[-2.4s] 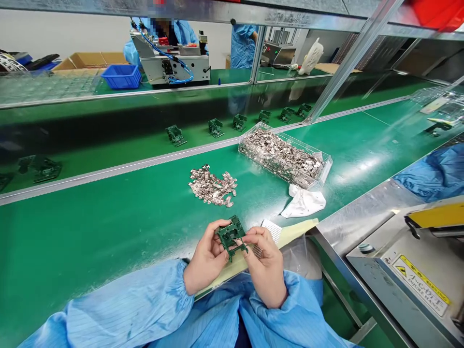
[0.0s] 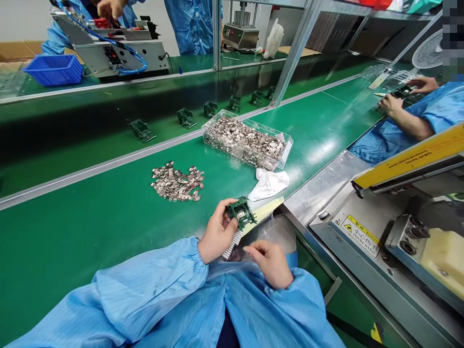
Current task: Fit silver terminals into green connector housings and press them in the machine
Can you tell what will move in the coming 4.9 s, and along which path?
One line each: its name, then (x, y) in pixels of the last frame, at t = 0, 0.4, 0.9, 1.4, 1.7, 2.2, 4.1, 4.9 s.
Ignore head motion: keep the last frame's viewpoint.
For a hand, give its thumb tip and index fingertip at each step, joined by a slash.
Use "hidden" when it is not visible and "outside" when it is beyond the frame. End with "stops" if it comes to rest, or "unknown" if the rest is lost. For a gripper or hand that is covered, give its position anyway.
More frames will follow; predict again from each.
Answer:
green connector housing: (241, 213) (241, 217) (242, 217) (248, 225) (419, 323) hidden hidden hidden
green connector housing: hidden hidden hidden hidden outside outside (116, 146) (138, 133)
white gridded sheet of small pads: (232, 244) (234, 244) (236, 242) (230, 250) (232, 238) (235, 224) stops
left hand: (244, 217)/(237, 203) (240, 220)/(239, 206) (238, 221)/(237, 207) (248, 230)/(247, 214) (379, 291)/(387, 255) outside (121, 144)/(101, 135) (8, 162)/outside
right hand: (245, 246)/(247, 255) (248, 221)/(245, 222) (243, 216)/(247, 220) (256, 239)/(263, 214) (439, 342)/outside unknown

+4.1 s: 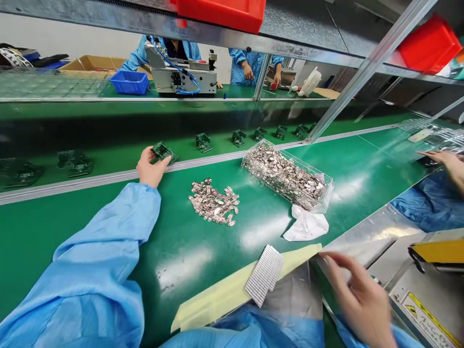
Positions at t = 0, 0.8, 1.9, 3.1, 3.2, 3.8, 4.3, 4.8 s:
green connector housing: (162, 153) (183, 143) stops
green connector housing: (76, 163) (66, 155) (193, 247) (234, 280) (236, 281) (254, 303) (289, 262) (298, 272)
white gridded sheet of small pads: (264, 275) (264, 275) (264, 275) (264, 275) (264, 275) (264, 275) (264, 284) (264, 291)
small silver terminal: hidden (239, 210) (238, 275) hidden hidden hidden hidden hidden
left hand: (172, 155)/(158, 144) (82, 152)/(55, 149) (198, 254)/(196, 232) (232, 281)/(232, 260) (233, 282)/(232, 262) (247, 299)/(248, 277) (283, 267)/(281, 249) (290, 268)/(292, 250)
right hand: (305, 255)/(302, 249) (237, 206)/(244, 213) (243, 274)/(245, 273) (240, 279)/(248, 274) (239, 280)/(250, 279) (260, 304)/(271, 303) (296, 297)/(282, 294) (274, 293)/(262, 301)

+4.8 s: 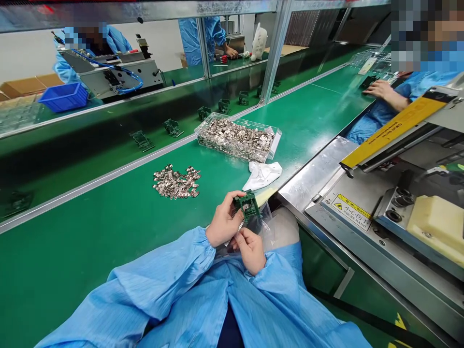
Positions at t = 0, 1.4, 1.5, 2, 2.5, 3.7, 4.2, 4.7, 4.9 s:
green connector housing: hidden hidden hidden hidden outside (322, 227) (298, 208) (130, 147) (138, 148)
green connector housing: (247, 208) (236, 208) (236, 208) (249, 220) outside outside hidden hidden hidden
left hand: (244, 209)/(244, 195) (234, 214)/(235, 201) (233, 215)/(235, 202) (244, 222)/(248, 209) outside (327, 233)/(335, 214) (290, 219)/(302, 193) (135, 147)/(118, 141) (138, 150)/(118, 141)
right hand: (235, 231)/(233, 243) (239, 211)/(239, 212) (239, 210)/(239, 213) (251, 234)/(259, 201) outside outside unknown

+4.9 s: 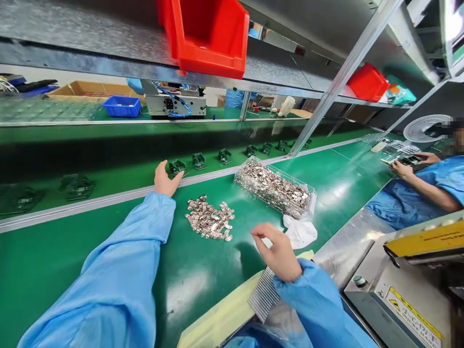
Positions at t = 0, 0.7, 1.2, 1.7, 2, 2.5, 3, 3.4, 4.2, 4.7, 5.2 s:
green connector housing: (175, 169) (187, 165) stops
green connector housing: (77, 186) (108, 187) (160, 242) (176, 250) (213, 266) (255, 290) (256, 294) (256, 293) (260, 300) (277, 317) (295, 281)
white gridded sheet of small pads: (265, 295) (265, 295) (265, 295) (265, 295) (265, 295) (265, 295) (265, 295) (265, 295) (265, 295) (265, 295) (268, 312)
small silver terminal: hidden (231, 211) (239, 229) (254, 285) (248, 285) hidden hidden hidden hidden hidden hidden
left hand: (179, 174)/(165, 161) (99, 190)/(97, 179) (162, 252)/(158, 238) (177, 263)/(176, 226) (218, 279)/(209, 252) (258, 305)/(252, 273) (252, 300)/(252, 277) (252, 300)/(251, 278) (255, 303)/(254, 284) (267, 320)/(270, 297) (297, 283)/(285, 263)
right hand: (257, 231)/(250, 232) (233, 211)/(231, 214) (242, 228)/(237, 228) (259, 285)/(258, 291) (255, 285)/(254, 289) (260, 298)/(261, 304) (260, 294)/(261, 301) (259, 294)/(259, 299) (263, 305)/(265, 307) (281, 321)/(282, 328) (274, 300)/(267, 315)

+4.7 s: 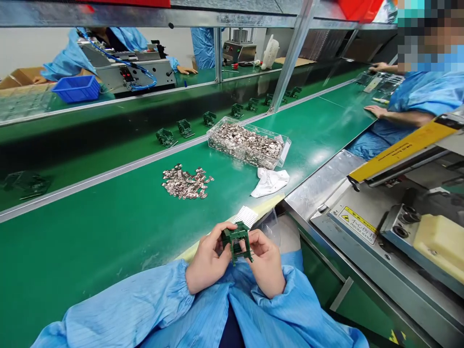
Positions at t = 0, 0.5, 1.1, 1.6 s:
green connector housing: (238, 241) (254, 214) (249, 210) (252, 217)
white gridded sheet of small pads: (246, 217) (242, 243) (241, 237) (245, 242)
left hand: (232, 245)/(236, 230) (258, 215)/(251, 204) (251, 213)/(246, 202) (249, 219)/(249, 207)
right hand: (240, 242)/(244, 248) (242, 232)/(240, 245) (249, 242)/(250, 250) (253, 218)/(252, 220)

